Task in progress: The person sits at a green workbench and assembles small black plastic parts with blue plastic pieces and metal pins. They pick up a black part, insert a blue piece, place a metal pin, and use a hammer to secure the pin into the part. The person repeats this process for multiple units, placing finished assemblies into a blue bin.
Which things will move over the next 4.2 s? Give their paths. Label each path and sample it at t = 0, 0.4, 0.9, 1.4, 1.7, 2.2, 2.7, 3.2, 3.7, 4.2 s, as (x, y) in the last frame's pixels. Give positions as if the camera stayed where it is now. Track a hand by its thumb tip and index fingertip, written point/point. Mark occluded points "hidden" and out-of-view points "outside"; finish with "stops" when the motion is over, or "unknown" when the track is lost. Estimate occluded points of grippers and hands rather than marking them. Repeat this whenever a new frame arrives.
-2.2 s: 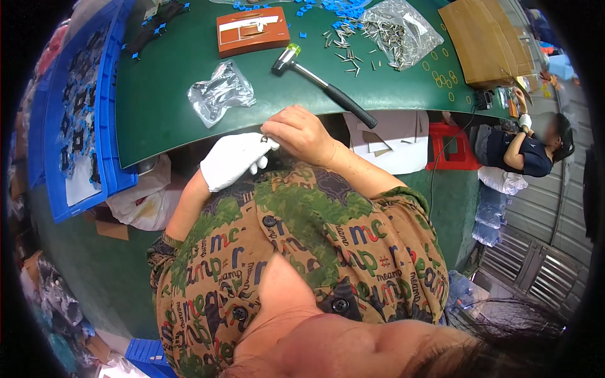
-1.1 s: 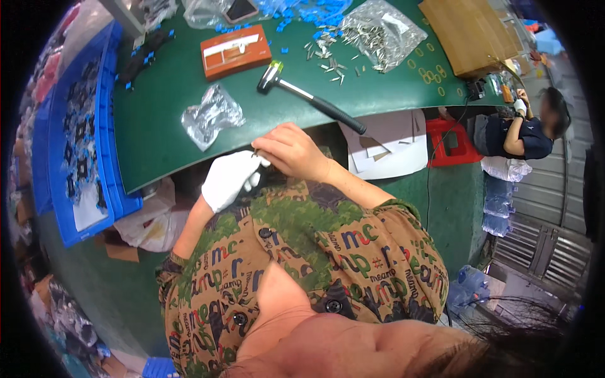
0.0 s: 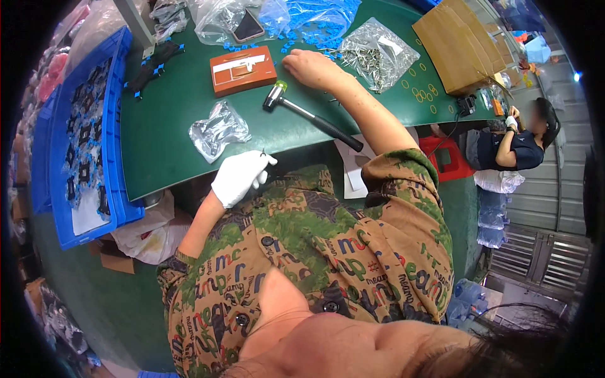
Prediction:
black X-shaped plastic bracket: (265, 177) (265, 182) (268, 188) (269, 192) (269, 191) (270, 197) (270, 199) (262, 200) (245, 169) (266, 163)
small blue plastic clip: (268, 121) (254, 161) (263, 169) (264, 170) (264, 168) (265, 176) hidden hidden hidden (241, 179)
left hand: (265, 159)/(272, 164) (259, 170)/(261, 180) (262, 176)/(265, 185) (266, 179)/(268, 188) (266, 179)/(267, 189) (269, 184)/(269, 196) (267, 185)/(268, 196) (262, 182)/(267, 193) (228, 172)/(237, 144) (252, 156)/(262, 141)
right hand: (288, 68)/(286, 66) (264, 165)/(258, 161) (271, 170)/(273, 165) (270, 172)/(275, 171) (270, 172)/(274, 170) (271, 181)/(279, 178) (269, 181)/(278, 183) (264, 185)/(283, 189) (341, 99)/(337, 95) (343, 112)/(339, 107)

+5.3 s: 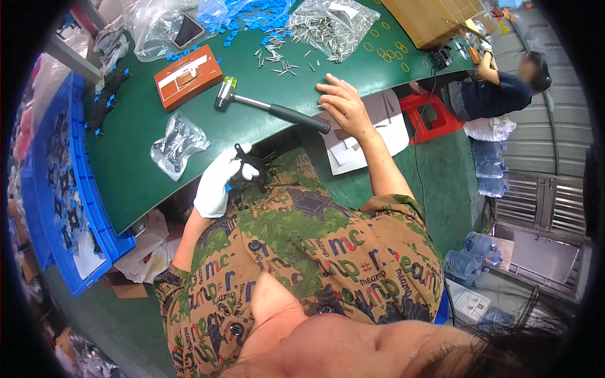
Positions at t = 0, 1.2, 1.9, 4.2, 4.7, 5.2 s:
black X-shaped plastic bracket: (252, 169) (246, 176) (246, 184) (247, 188) (245, 191) (248, 193)
small blue plastic clip: hidden hidden hidden (245, 45) (241, 88) (241, 168)
metal pin: hidden (239, 156) (235, 167) (241, 167) (238, 169) hidden
left hand: (236, 163)/(247, 148) (242, 164)/(245, 157) (237, 174)/(243, 173) (243, 177)/(250, 184) stops
right hand: (324, 105)/(322, 101) (250, 161)/(248, 156) (248, 164)/(234, 158) (236, 41)/(253, 38) (231, 58)/(238, 54) (247, 170)/(254, 165)

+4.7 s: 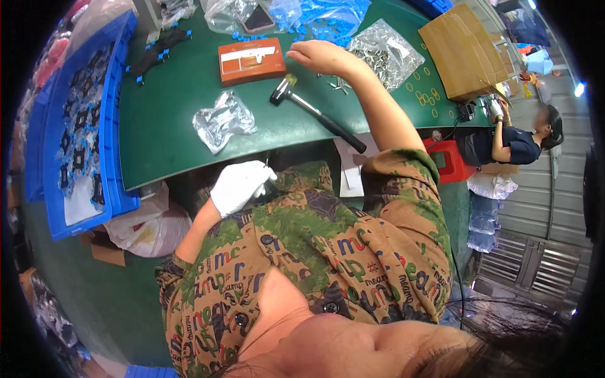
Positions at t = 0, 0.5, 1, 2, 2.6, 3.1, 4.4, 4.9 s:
black X-shaped plastic bracket: (268, 185) (271, 187) (273, 194) (272, 195) (236, 157) (265, 171) stops
small blue plastic clip: hidden hidden hidden hidden (223, 178) (244, 188) stops
small blue plastic clip: (290, 90) (273, 163) (276, 171) (273, 176) (257, 162) (285, 187) stops
left hand: (267, 173)/(270, 181) (271, 174)/(273, 183) (278, 179)/(272, 187) (272, 179)/(277, 186) (226, 157)/(232, 136) (256, 154)/(266, 140) (262, 153)/(272, 143) (261, 152)/(271, 142)
right hand: (289, 58)/(294, 57) (279, 166)/(285, 164) (281, 173)/(291, 169) (274, 176)/(295, 182) (371, 108)/(370, 105) (361, 112)/(360, 107) (327, 77)/(334, 62) (339, 70)/(340, 66)

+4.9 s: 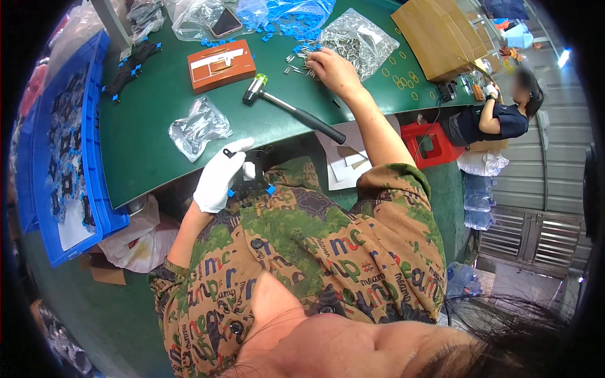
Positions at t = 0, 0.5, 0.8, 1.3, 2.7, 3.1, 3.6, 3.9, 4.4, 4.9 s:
black X-shaped plastic bracket: (250, 175) (244, 168) (247, 169) (241, 162) (247, 168) (250, 177) (253, 184) (248, 182) (250, 188) (248, 182)
small blue plastic clip: (271, 190) (265, 186) (265, 188) (253, 182) hidden (246, 199) (239, 202) (235, 203) (237, 211) (239, 210)
metal pin: hidden hidden (259, 119) (250, 119) hidden (236, 157) (240, 165) (238, 163) (239, 168) (239, 161)
left hand: (240, 155)/(250, 143) (240, 148)/(251, 138) (242, 151)/(251, 140) (240, 149)/(245, 136) (244, 150)/(241, 149) (243, 162)/(253, 169) (240, 172)/(253, 173) (235, 169)/(244, 168) (239, 176)/(247, 179) (238, 169)/(249, 172)
right hand: (311, 63)/(312, 59) (278, 98)/(278, 91) (265, 114)/(268, 114) (249, 126)/(248, 119) (235, 154)/(239, 142) (247, 147)/(228, 145) (249, 160)/(237, 155) (242, 158)/(233, 152) (242, 167)/(236, 158) (248, 156)/(241, 148)

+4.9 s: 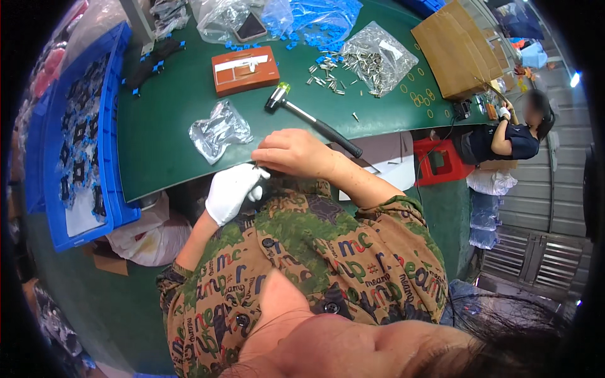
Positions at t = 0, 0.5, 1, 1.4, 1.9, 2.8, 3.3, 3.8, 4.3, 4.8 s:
black X-shaped plastic bracket: (264, 187) (263, 192) (260, 190) (258, 190) (258, 191) (264, 195) (268, 199) (271, 203) (229, 197) (181, 140)
small blue plastic clip: (253, 214) (255, 213) (255, 210) (255, 210) (255, 210) (251, 215) hidden hidden hidden (196, 156)
small blue plastic clip: hidden hidden hidden (310, 53) (297, 45) (263, 171) (268, 176) (271, 184) (235, 152) (200, 121)
left hand: (255, 173)/(265, 177) (257, 177)/(265, 179) (258, 171)/(266, 176) (257, 172)/(265, 176) (257, 173)/(264, 176) (262, 179)/(265, 187) (269, 184)/(265, 195) (274, 191)/(267, 201) (236, 177)/(246, 178) (170, 143)/(175, 124)
right hand: (266, 161)/(259, 154) (263, 168)/(257, 161) (316, 64)/(317, 61) (313, 59)/(315, 56) (300, 47)/(312, 49) (271, 173)/(273, 172) (276, 177)/(284, 171) (279, 188)/(289, 181) (269, 173)/(276, 168) (332, 80)/(335, 76)

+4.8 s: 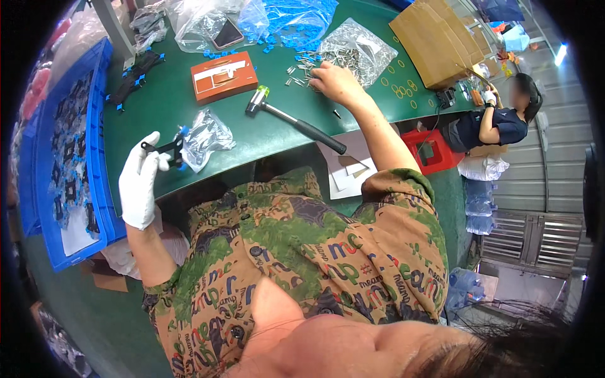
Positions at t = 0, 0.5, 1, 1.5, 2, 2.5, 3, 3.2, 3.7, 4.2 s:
black X-shaped plastic bracket: (166, 151) (236, 163) (243, 165) (250, 187) (251, 190) (252, 195) (244, 180) stops
small blue plastic clip: (182, 166) (241, 181) (245, 183) (243, 211) (241, 213) (241, 216) (240, 202) stops
small blue plastic clip: (184, 130) (259, 149) (264, 168) (270, 188) (270, 191) (269, 195) (265, 179) stops
metal pin: hidden hidden (229, 145) (237, 165) (241, 169) (242, 175) (234, 158) stops
left hand: (156, 155)/(159, 135) (223, 152)/(230, 145) (232, 154)/(231, 149) (237, 174)/(247, 171) (242, 177)/(249, 179) (242, 184)/(245, 187) (236, 165)/(243, 172) stops
right hand: (314, 80)/(317, 76) (286, 95)/(285, 92) (240, 152)/(240, 145) (245, 158)/(231, 156) (249, 161)/(236, 161) (250, 169)/(237, 167) (280, 51)/(280, 48) (267, 50)/(269, 47) (275, 52)/(272, 47) (274, 54)/(273, 50)

